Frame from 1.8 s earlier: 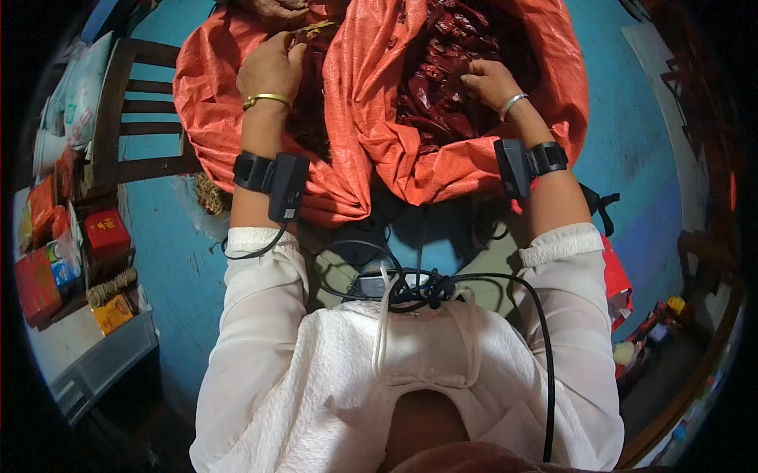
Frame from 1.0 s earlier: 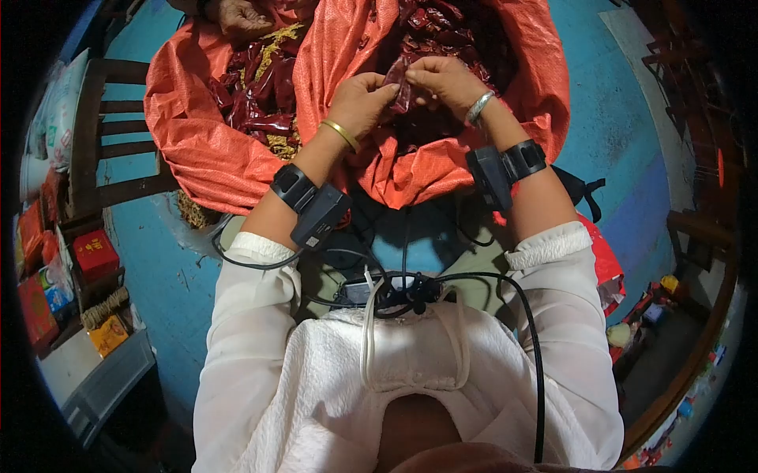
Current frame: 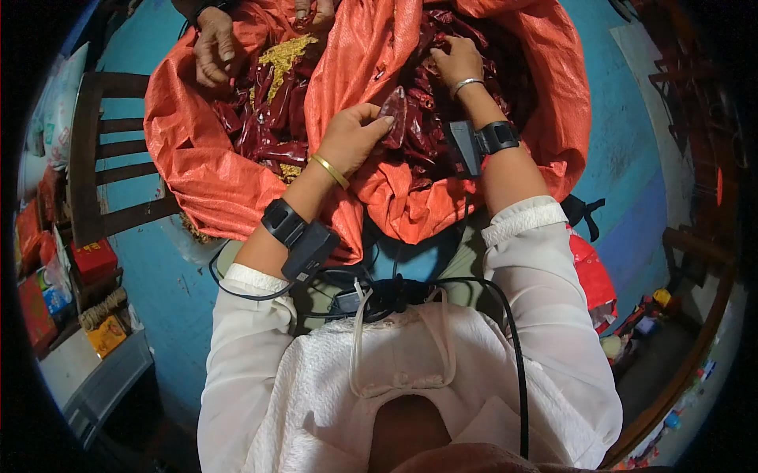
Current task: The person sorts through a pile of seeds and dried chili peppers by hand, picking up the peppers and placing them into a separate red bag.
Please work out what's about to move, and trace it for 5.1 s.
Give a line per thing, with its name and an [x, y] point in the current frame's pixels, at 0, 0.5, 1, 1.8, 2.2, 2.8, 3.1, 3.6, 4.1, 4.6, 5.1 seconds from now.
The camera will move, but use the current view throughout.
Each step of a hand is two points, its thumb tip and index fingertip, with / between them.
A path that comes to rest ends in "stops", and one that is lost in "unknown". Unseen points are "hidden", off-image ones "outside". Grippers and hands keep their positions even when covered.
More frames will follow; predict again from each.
dried red chili pepper: [394, 117] [395, 115] [394, 118] [407, 134] [427, 124] [400, 105] [388, 102] [400, 106] [418, 111] stops
dried red chili pepper: hidden hidden hidden hidden hidden hidden hidden hidden [450, 94] [438, 146] hidden
left hand: [391, 119]/[392, 122] [392, 118]/[395, 121] [392, 121]/[394, 122] [402, 136]/[401, 138] [428, 126]/[426, 133] [400, 108]/[398, 116] [385, 103]/[386, 111] [394, 115]/[391, 126] [412, 108]/[416, 116] [421, 118]/[419, 122] [418, 119]/[417, 116]
right hand: [433, 52]/[442, 39] [408, 59]/[405, 58] [427, 43]/[421, 44] [447, 120]/[445, 113] [445, 161]/[442, 144] [459, 132]/[457, 124] [465, 157]/[460, 143] [492, 112]/[492, 108] [465, 108]/[458, 102] [437, 130]/[435, 129] [468, 107]/[473, 86]

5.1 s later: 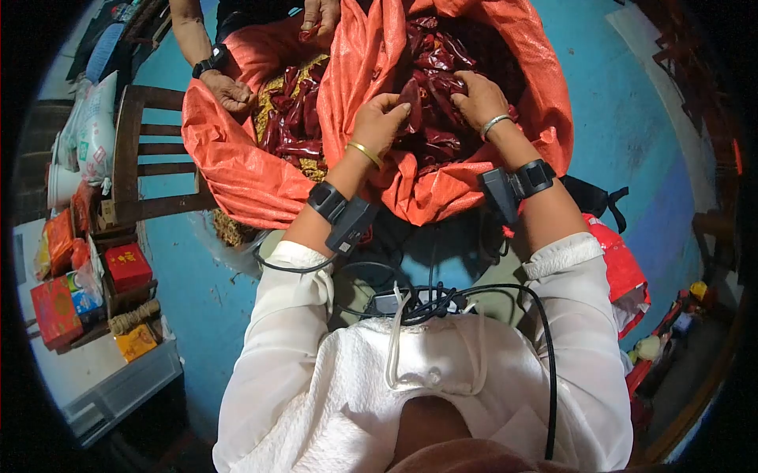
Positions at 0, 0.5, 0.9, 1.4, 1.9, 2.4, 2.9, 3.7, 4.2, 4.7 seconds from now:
dried red chili pepper: [410, 105] [292, 74] hidden hidden hidden hidden hidden hidden hidden hidden
bunch of dried red chili peppers: hidden hidden hidden hidden [408, 119] [407, 90] [396, 91] [395, 83] stops
left hand: [409, 106]/[410, 105] [288, 82]/[283, 72] [406, 116]/[411, 103] [380, 102]/[368, 99] [395, 108]/[387, 97] [402, 100]/[402, 97] stops
right hand: [455, 93]/[459, 75] [439, 103]/[439, 94] [418, 109]/[417, 103] [451, 101]/[449, 90] [413, 118]/[418, 107] [411, 82]/[416, 91] [453, 57]/[460, 46] [465, 56]/[474, 45] [431, 80]/[433, 60] [470, 54]/[482, 43]

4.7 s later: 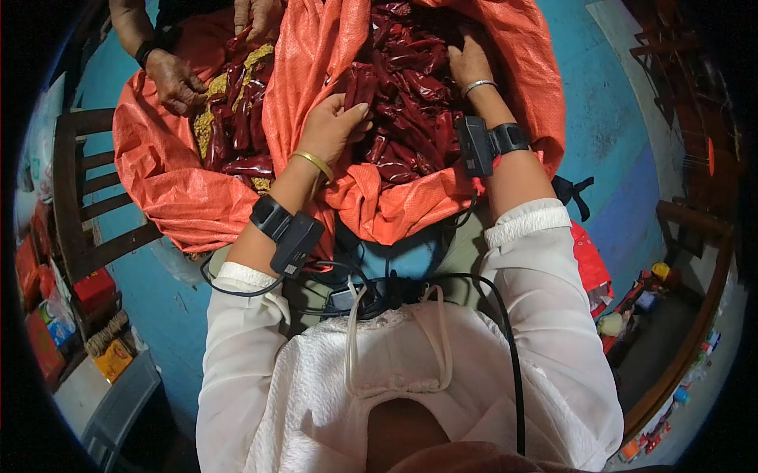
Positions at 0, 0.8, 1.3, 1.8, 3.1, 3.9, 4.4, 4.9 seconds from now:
bunch of dried red chili peppers: [360, 88] [360, 87] [362, 91] [375, 106] [229, 103] hidden hidden hidden
dried red chili pepper: hidden [428, 45] [422, 49] [429, 70] hidden hidden hidden hidden
dried red chili pepper: hidden hidden hidden hidden hidden [404, 99] [356, 105] [239, 96]
left hand: [365, 105]/[366, 104] [364, 105]/[365, 104] [366, 107]/[368, 107] [374, 124]/[382, 125] [218, 102]/[226, 104] [360, 124]/[368, 120] [362, 112]/[370, 120] [215, 112]/[228, 111]
right hand: [446, 48]/[461, 35] [441, 52]/[455, 45] [434, 50]/[436, 46] [444, 79]/[439, 86] [419, 130]/[430, 120] [425, 112]/[429, 109] [400, 125]/[402, 124] [435, 65]/[449, 53]

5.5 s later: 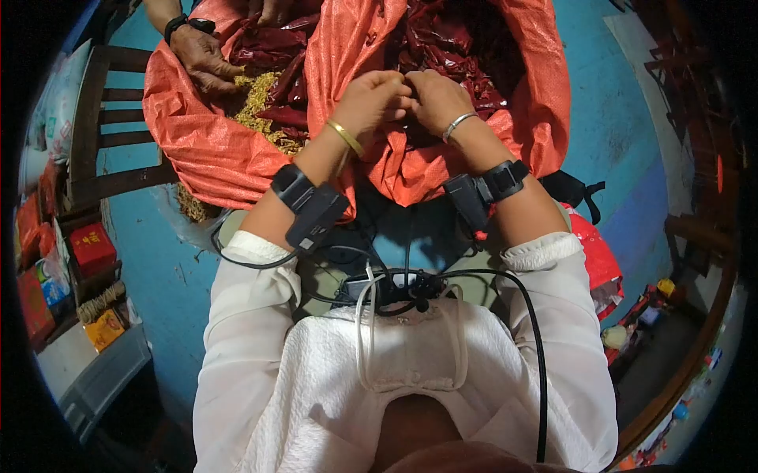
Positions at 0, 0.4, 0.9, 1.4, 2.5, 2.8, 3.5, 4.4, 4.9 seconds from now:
dried red chili pepper: [416, 108] [416, 108] [416, 108] [425, 108] [398, 71] [406, 78] [255, 41] hidden hidden
dried red chili pepper: hidden hidden hidden hidden hidden hidden hidden [434, 76] [405, 77]
left hand: [400, 80]/[402, 78] [374, 61]/[367, 58] [387, 72]/[381, 63] [406, 122]/[405, 104] [415, 85]/[410, 87] [416, 96]/[412, 90] [240, 41]/[253, 39] [393, 82]/[388, 71] [411, 78]/[411, 76]
right hand: [410, 99]/[415, 85] [441, 98]/[451, 78] [446, 92]/[449, 78] [461, 81]/[458, 76] [445, 68]/[448, 67] [421, 88]/[417, 80] [434, 63]/[429, 66] [459, 76]/[461, 70] [425, 84]/[421, 82]

